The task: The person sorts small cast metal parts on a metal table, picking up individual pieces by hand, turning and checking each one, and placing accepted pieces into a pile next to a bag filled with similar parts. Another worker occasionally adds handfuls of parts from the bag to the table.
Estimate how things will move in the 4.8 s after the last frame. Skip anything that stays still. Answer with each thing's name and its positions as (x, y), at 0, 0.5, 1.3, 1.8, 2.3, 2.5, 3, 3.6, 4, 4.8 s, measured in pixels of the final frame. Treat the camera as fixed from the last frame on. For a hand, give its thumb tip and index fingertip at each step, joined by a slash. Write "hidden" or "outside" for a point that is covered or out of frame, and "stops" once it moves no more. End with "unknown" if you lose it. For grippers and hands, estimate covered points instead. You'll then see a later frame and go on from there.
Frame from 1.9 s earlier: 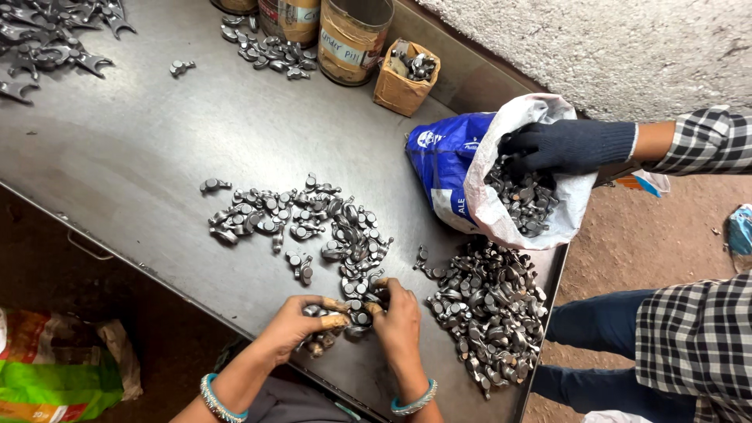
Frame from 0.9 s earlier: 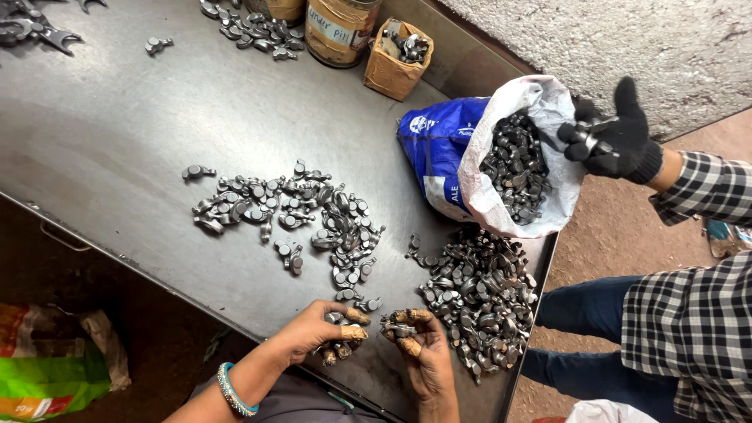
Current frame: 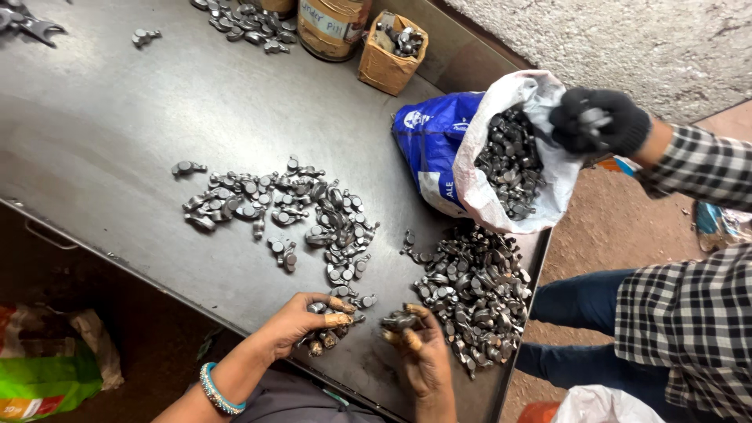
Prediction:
handful of small cast metal parts: (328, 327) (309, 307) (341, 334) (325, 313) (331, 316) (330, 317) (334, 325) (345, 328) (350, 326) hidden
small cast metal rocker piece: hidden hidden hidden (361, 300) (398, 318) (395, 324) (392, 322) (387, 322) hidden hidden
left hand: (345, 318)/(351, 310) (327, 297)/(333, 281) (361, 319)/(360, 321) (338, 291)/(343, 293) (341, 294)/(344, 297) (340, 295)/(343, 297) (347, 304)/(350, 302) (357, 299)/(363, 307) (359, 290)/(372, 306) (398, 232)/(403, 197)
right hand: (409, 330)/(413, 310) (355, 329)/(364, 305) (411, 321)/(415, 308) (363, 315)/(372, 290) (406, 328)/(404, 308) (401, 333)/(405, 310) (399, 330)/(401, 312) (394, 325)/(389, 312) (387, 308)/(388, 304) (401, 288)/(395, 282)

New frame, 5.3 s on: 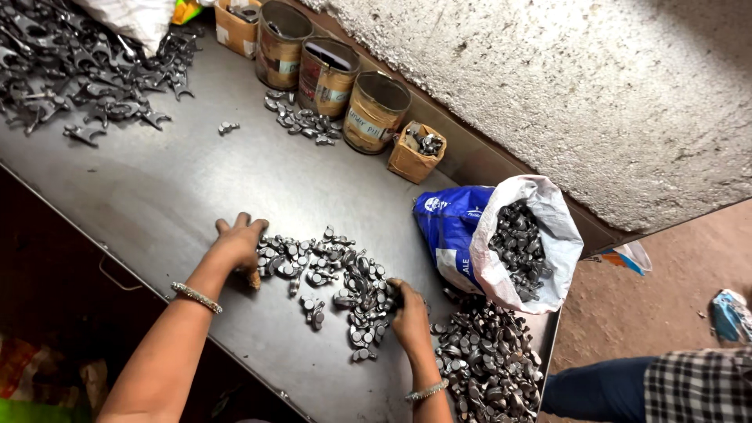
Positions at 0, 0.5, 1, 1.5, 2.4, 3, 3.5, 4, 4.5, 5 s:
handful of small cast metal parts: hidden hidden hidden hidden hidden hidden hidden hidden (334, 374) (344, 386)
loose pile of small cast metal parts: (334, 280) (344, 283) (359, 289) stops
small cast metal rocker piece: hidden (385, 355) (391, 392) (395, 405) hidden hidden hidden hidden hidden hidden
small cast metal rocker piece: hidden hidden hidden hidden (392, 368) (396, 396) (414, 404) (410, 409) hidden hidden
small cast metal rocker piece: hidden hidden hidden hidden hidden (363, 381) (363, 381) (363, 381) (364, 380) (384, 392)
left hand: (256, 275)/(274, 216) (315, 341)/(305, 287) (381, 397)/(373, 364) (383, 391)/(381, 392) (373, 373)/(368, 381) (343, 377)/(324, 343) (346, 354)/(333, 327) (357, 366)/(347, 366) (345, 353)/(347, 364) (367, 406)/(366, 372)
right hand: (403, 310)/(393, 281) (399, 361)/(408, 349) (400, 403)/(412, 391) (416, 413)/(410, 406) (387, 381)/(395, 360) (391, 409)/(405, 389) (422, 403)/(418, 391) (420, 411)/(415, 395) (370, 393)/(379, 373) (394, 399)/(401, 392)

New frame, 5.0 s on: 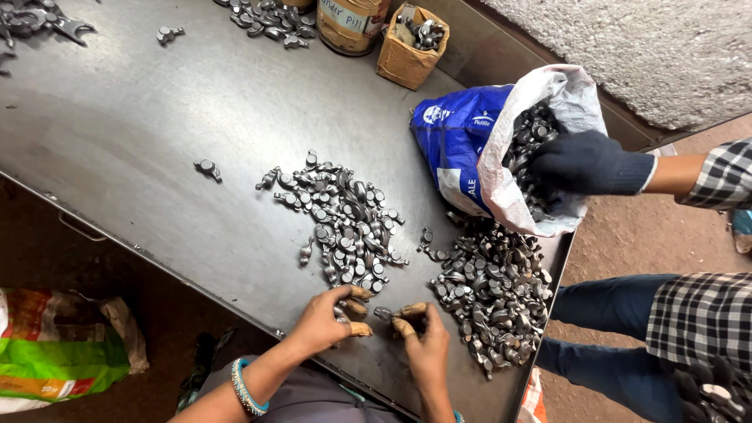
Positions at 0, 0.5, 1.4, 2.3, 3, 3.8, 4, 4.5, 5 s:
handful of small cast metal parts: (344, 314) (355, 326) (305, 271) (328, 293) (344, 304) (329, 292) (317, 285) (329, 294) (330, 295)
small cast metal rocker piece: hidden hidden (386, 316) (457, 316) hidden hidden hidden hidden hidden
small cast metal rocker piece: hidden hidden hidden hidden hidden hidden hidden (395, 294) (405, 307)
left hand: (369, 331)/(367, 299) (373, 317)/(374, 313) (323, 274)/(315, 250) (345, 304)/(340, 284) (369, 317)/(365, 293) (355, 302)/(350, 283) (341, 300)/(329, 276) (348, 303)/(339, 286) (349, 302)/(344, 286)
right hand: (397, 320)/(404, 314) (401, 326)/(406, 316) (381, 328)/(394, 309) (463, 314)/(467, 303) (407, 299)/(409, 290) (490, 289)/(501, 286) (393, 296)/(407, 278) (391, 310)/(399, 293) (389, 319)/(408, 305)

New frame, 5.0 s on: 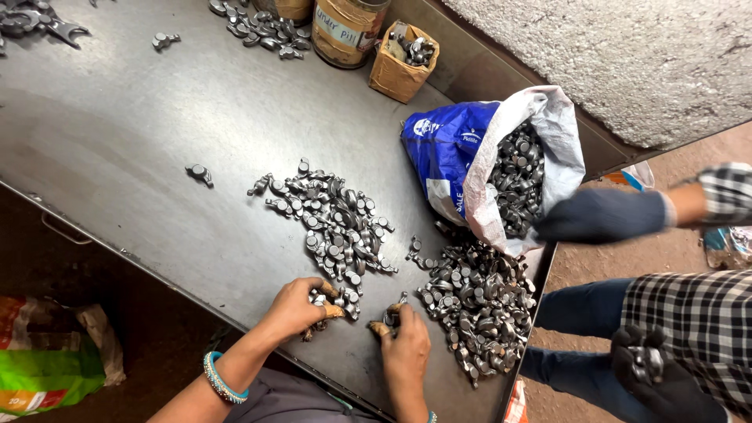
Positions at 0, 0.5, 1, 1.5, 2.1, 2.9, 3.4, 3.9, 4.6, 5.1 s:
handful of small cast metal parts: (318, 303) (316, 304) (336, 323) (313, 301) (312, 299) (330, 316) stops
small cast metal rocker piece: (392, 316) (405, 336) hidden hidden hidden hidden hidden hidden hidden hidden
small cast metal rocker piece: hidden hidden hidden hidden hidden (387, 316) (395, 326) (404, 337) hidden hidden
left hand: (338, 310)/(333, 294) (337, 304)/(335, 295) (355, 322)/(357, 314) (334, 299)/(335, 290) (334, 297)/(333, 279) (341, 308)/(344, 299) (340, 306)/(343, 297) (347, 311)/(351, 303) (341, 295)/(353, 306) (349, 308)/(355, 301)
right hand: (377, 328)/(396, 314) (414, 334)/(404, 325) (427, 322)/(431, 312) (422, 317)/(424, 305) (392, 266)/(381, 240) (377, 330)/(398, 311) (395, 336)/(410, 310) (410, 347)/(416, 320) (377, 300)/(377, 277) (378, 325)/(379, 308)

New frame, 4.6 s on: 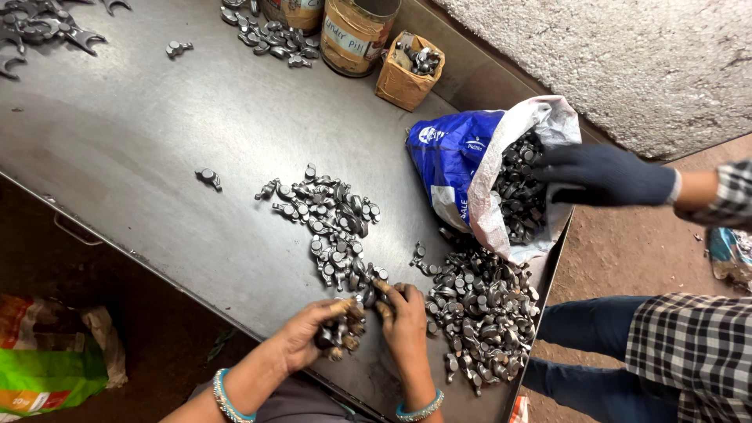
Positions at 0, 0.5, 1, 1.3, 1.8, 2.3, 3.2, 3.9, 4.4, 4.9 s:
handful of small cast metal parts: (340, 328) (337, 324) (360, 355) (363, 356) (364, 363) (355, 365) (315, 332) (340, 342) (342, 332) (330, 314)
small cast metal rocker piece: hidden (370, 324) (393, 329) (393, 331) (393, 341) hidden hidden hidden hidden hidden
left hand: (345, 300)/(357, 311) (352, 313)/(359, 306) (376, 331)/(378, 334) (377, 330)/(382, 335) (376, 329)/(383, 350) (367, 323)/(378, 348) (340, 318)/(340, 318) (356, 317)/(361, 321) (339, 308)/(357, 315) (324, 286)/(342, 291)
right hand: (381, 306)/(380, 283) (381, 331)/(382, 313) (412, 337)/(411, 323) (412, 340)/(409, 326) (415, 338)/(408, 330) (393, 354)/(390, 346) (401, 345)/(411, 321) (418, 334)/(413, 324) (378, 315)/(366, 293) (370, 341)/(378, 325)

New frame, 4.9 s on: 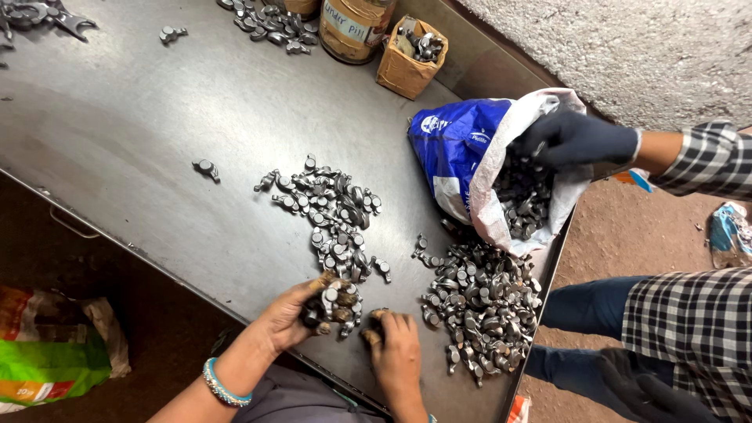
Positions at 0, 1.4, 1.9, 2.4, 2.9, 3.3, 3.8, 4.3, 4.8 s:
handful of small cast metal parts: (330, 307) (332, 310) (338, 315) (341, 318) (344, 327) (340, 325) (341, 325) (342, 327) (443, 257)
small cast metal rocker piece: (382, 268) (381, 264) (400, 315) (404, 330) (398, 326) (396, 320) (405, 321) (417, 327) hidden
left hand: (324, 279)/(342, 283) (330, 282)/(347, 288) (339, 288)/(358, 295) (341, 291)/(358, 299) (348, 298)/(366, 309) (342, 298)/(359, 304) (345, 300)/(362, 306) (345, 299)/(364, 309) (447, 223)/(460, 239)
right hand: (371, 333)/(379, 317) (380, 276)/(387, 251) (402, 320)/(408, 304) (411, 340)/(413, 322) (397, 334)/(408, 322) (395, 330)/(418, 316) (411, 327)/(415, 316) (433, 323)/(429, 320) (434, 321)/(454, 309)

